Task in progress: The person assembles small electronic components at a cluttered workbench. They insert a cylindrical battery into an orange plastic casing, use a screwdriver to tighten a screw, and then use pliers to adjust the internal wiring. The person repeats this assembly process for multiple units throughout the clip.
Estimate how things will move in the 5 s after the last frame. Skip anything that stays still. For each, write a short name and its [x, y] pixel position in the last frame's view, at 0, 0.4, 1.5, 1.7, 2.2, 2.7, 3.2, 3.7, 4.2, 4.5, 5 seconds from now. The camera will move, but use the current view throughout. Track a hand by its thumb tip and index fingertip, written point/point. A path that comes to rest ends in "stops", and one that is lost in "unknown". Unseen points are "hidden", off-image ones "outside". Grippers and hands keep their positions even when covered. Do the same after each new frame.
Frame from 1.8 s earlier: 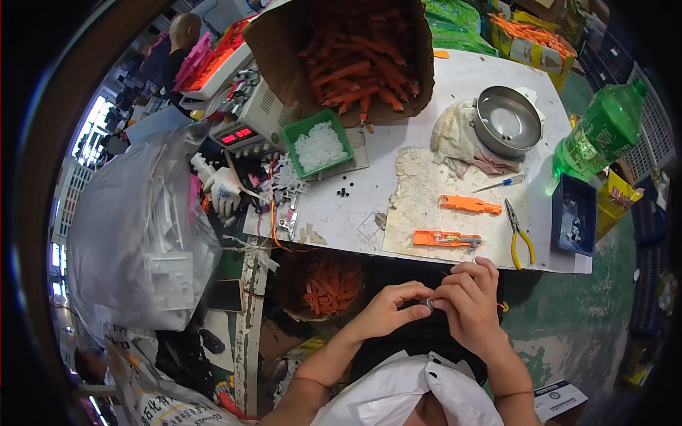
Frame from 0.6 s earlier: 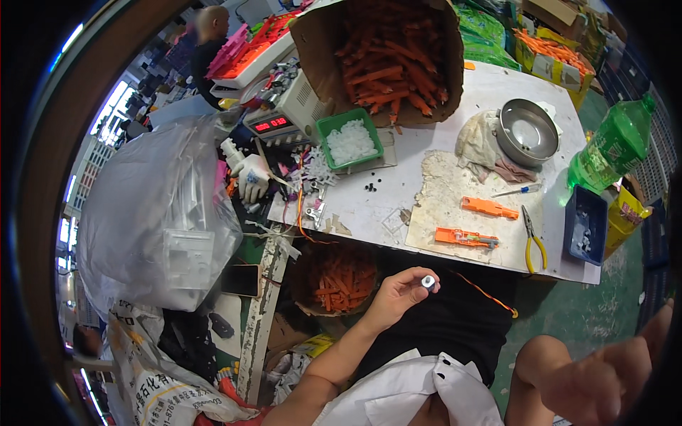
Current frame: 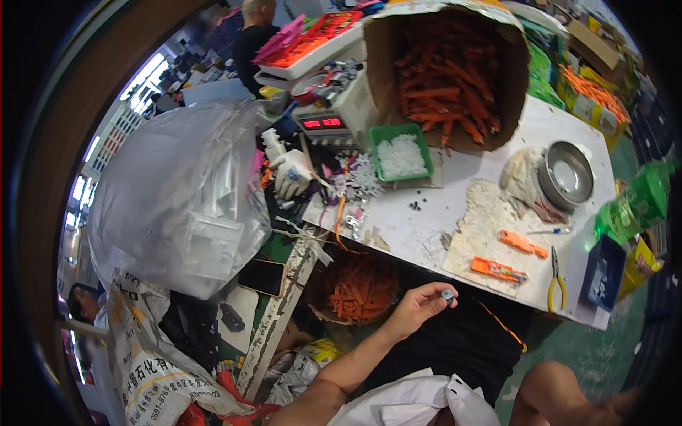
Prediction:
small silver cylindrical motor: [449, 295] [427, 278] [387, 279] [391, 279] [394, 276] [398, 275] [405, 266] [407, 264] [398, 257] [386, 262] [383, 258]
green tray of white plastic parts: [401, 154] [401, 154] [401, 154] [401, 154] [401, 154] [405, 160] [459, 173] [427, 164] [416, 155] stops
left hand: [444, 303]/[454, 295] [424, 286]/[433, 277] [397, 291]/[393, 273] [401, 289]/[393, 270] [403, 285]/[395, 268] [403, 282]/[398, 265] [413, 273]/[405, 255] [415, 272]/[406, 254] [406, 263]/[397, 246] [394, 269]/[385, 253] [392, 264]/[382, 249]

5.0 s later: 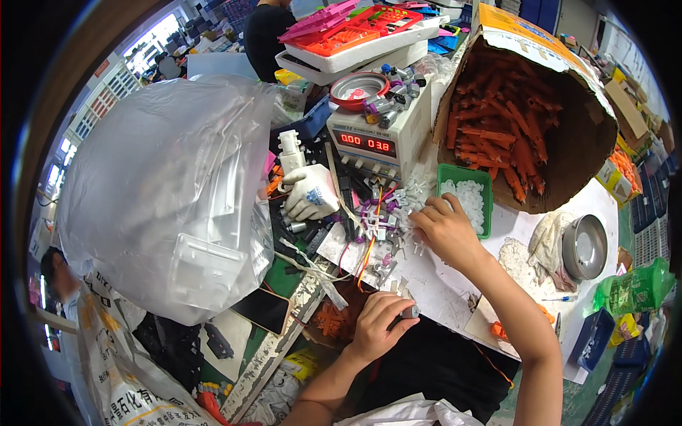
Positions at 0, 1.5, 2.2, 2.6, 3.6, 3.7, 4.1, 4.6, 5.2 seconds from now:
small silver cylindrical motor: [410, 312] [499, 385] [499, 396] [498, 392] [490, 397] [491, 399] [484, 381] [487, 380] [499, 379]
small blue-handled screwdriver: [561, 299] [561, 299] [561, 299] [561, 299] [561, 299] [561, 299] [561, 299] [552, 291] [508, 396]
left hand: [417, 319]/[411, 303] [495, 388]/[506, 378] [493, 401]/[507, 389] [494, 401]/[502, 385] [485, 401]/[487, 392] [485, 402]/[487, 397] [489, 374]/[495, 375] [490, 383]/[495, 378] [502, 386]/[506, 376]
right hand: [421, 231]/[417, 219] [509, 397]/[524, 389] [505, 401]/[514, 398] [503, 395]/[510, 394] [495, 403]/[504, 398] [496, 406]/[504, 401] [539, 368]/[548, 365] [558, 297]/[559, 291] [501, 407]/[511, 394]

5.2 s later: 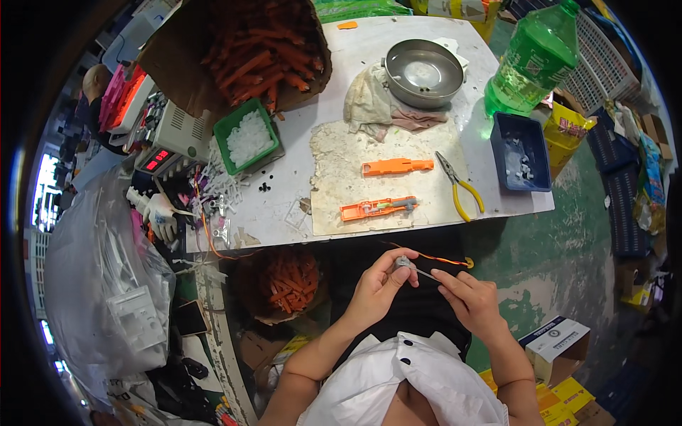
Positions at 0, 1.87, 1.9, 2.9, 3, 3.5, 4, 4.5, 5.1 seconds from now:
small silver cylindrical motor: [403, 263] [402, 269] [401, 269] [405, 275] [398, 271] [352, 255] [328, 254] [276, 219] [234, 219]
small blue-handled screwdriver: [430, 276] [433, 282] [433, 282] [426, 288] [428, 285] [458, 232] [452, 133] [452, 150] [452, 150]
left hand: [407, 269]/[415, 255] [409, 276]/[415, 260] [409, 275]/[415, 259] [411, 278]/[418, 274] [406, 274]/[412, 269] [361, 261]/[348, 239] [332, 262]/[324, 249] [284, 225]/[273, 214] [233, 219]/[210, 217]
right hand: [442, 290]/[436, 271] [444, 292]/[439, 280] [443, 294]/[438, 282] [428, 299]/[425, 287] [431, 295]/[428, 284] [467, 252]/[464, 238] [471, 161]/[462, 138] [451, 204]/[449, 191] [458, 222]/[455, 214]

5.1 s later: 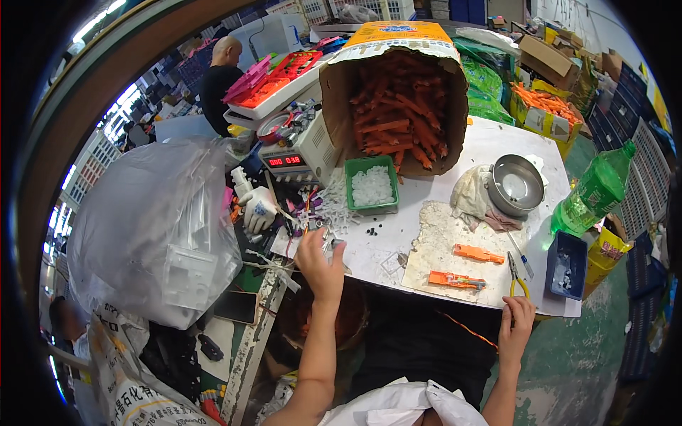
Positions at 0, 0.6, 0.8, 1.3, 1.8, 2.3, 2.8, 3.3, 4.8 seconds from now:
orange casing half with internal components: [456, 281] [456, 281] [456, 281] [452, 280] [436, 274] [315, 222] [316, 206] [310, 215] hidden
orange casing cover half: [477, 255] [477, 255] [477, 255] [477, 255] [488, 245] [436, 254] [360, 231] [306, 201] hidden
left hand: [339, 243]/[321, 232] outside outside [435, 291]/[437, 269] [417, 283]/[415, 268] [309, 239]/[299, 231] [311, 219]/[301, 213] [314, 222]/[299, 216] [391, 123]/[385, 111]
right hand: [508, 308]/[507, 302] [483, 307]/[483, 300] [488, 294]/[489, 285] [478, 279]/[481, 265] [497, 258]/[499, 243] [448, 267]/[448, 250] [373, 242]/[371, 227] [320, 199]/[311, 190] [497, 352]/[497, 349]

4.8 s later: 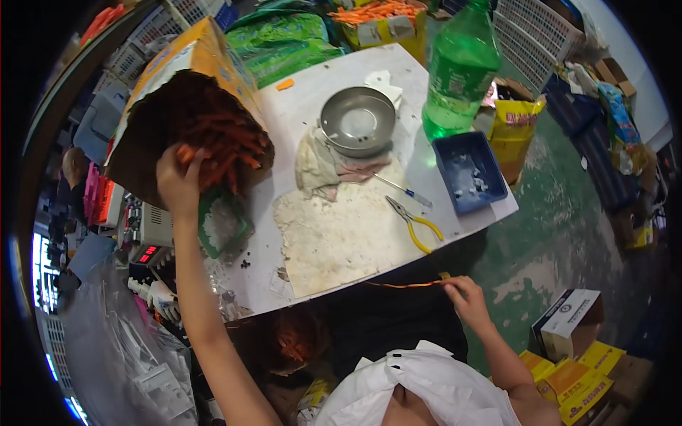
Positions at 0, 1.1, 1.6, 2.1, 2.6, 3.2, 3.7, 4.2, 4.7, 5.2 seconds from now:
small blue-handled screwdriver: [405, 191] [405, 191] [405, 191] [405, 191] [405, 191] [405, 191] [418, 252] [428, 273] [427, 274] [420, 288]
assembled orange plastic device: [190, 154] [371, 255] [366, 231] [388, 168] [374, 195] [364, 278] [378, 290] [385, 294] [383, 295] [383, 285]
orange power lead with yellow plug: [413, 284] [397, 295] [392, 280] [415, 258] [398, 278] [413, 292] stops
left hand: [198, 156]/[187, 150] [377, 266]/[377, 248] [382, 239]/[368, 228] [366, 193]/[347, 169] [384, 208]/[373, 184] [367, 287]/[372, 264] [382, 303]/[387, 275] [388, 307]/[393, 278] [386, 307]/[393, 284] [387, 299]/[392, 275]
right hand: [447, 288]/[445, 284] [398, 287]/[413, 267] [381, 263]/[397, 251] [391, 203]/[406, 204] [386, 233]/[398, 229] [441, 234]/[440, 220] [425, 253]/[425, 250] [437, 279]/[438, 282] [435, 279]/[433, 274] [429, 288]/[425, 301]

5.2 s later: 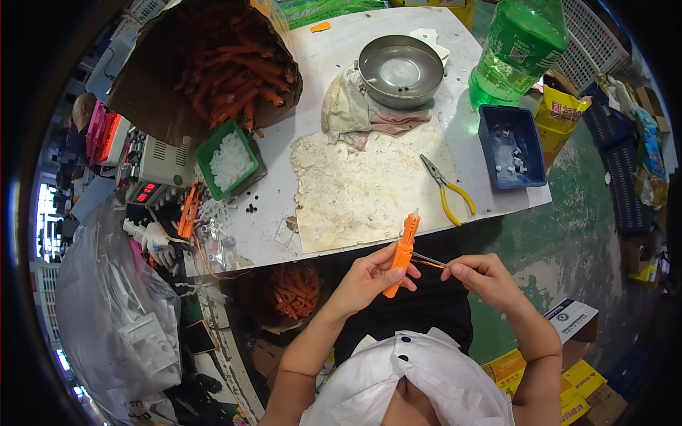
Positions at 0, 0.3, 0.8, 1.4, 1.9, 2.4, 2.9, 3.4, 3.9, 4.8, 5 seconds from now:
small blue-handled screwdriver: [442, 264] [444, 267] [440, 279] [444, 265] [444, 228] [434, 265] [434, 268] [444, 261] [438, 258] [423, 261] [428, 264]
assembled orange plastic device: [402, 255] [404, 256] [403, 245] [400, 254] [397, 257] [386, 261] [390, 263] [393, 253] [391, 251] stops
left hand: [404, 271]/[412, 244] [406, 274]/[411, 246] [405, 258]/[409, 230] [399, 264]/[410, 244] [400, 274]/[397, 233] [390, 276]/[388, 244] [390, 279]/[389, 244] [392, 266]/[395, 238] [390, 267]/[392, 235] [390, 259]/[388, 224] [391, 262]/[387, 225]
right hand: [452, 266]/[443, 280] [452, 273]/[448, 272] [448, 281]/[442, 290] [452, 276]/[454, 268] [436, 235]/[422, 241] [447, 272]/[442, 258] [447, 274]/[440, 264] [450, 269]/[443, 254] [447, 270]/[442, 252] [439, 274]/[429, 258] [443, 274]/[432, 263]

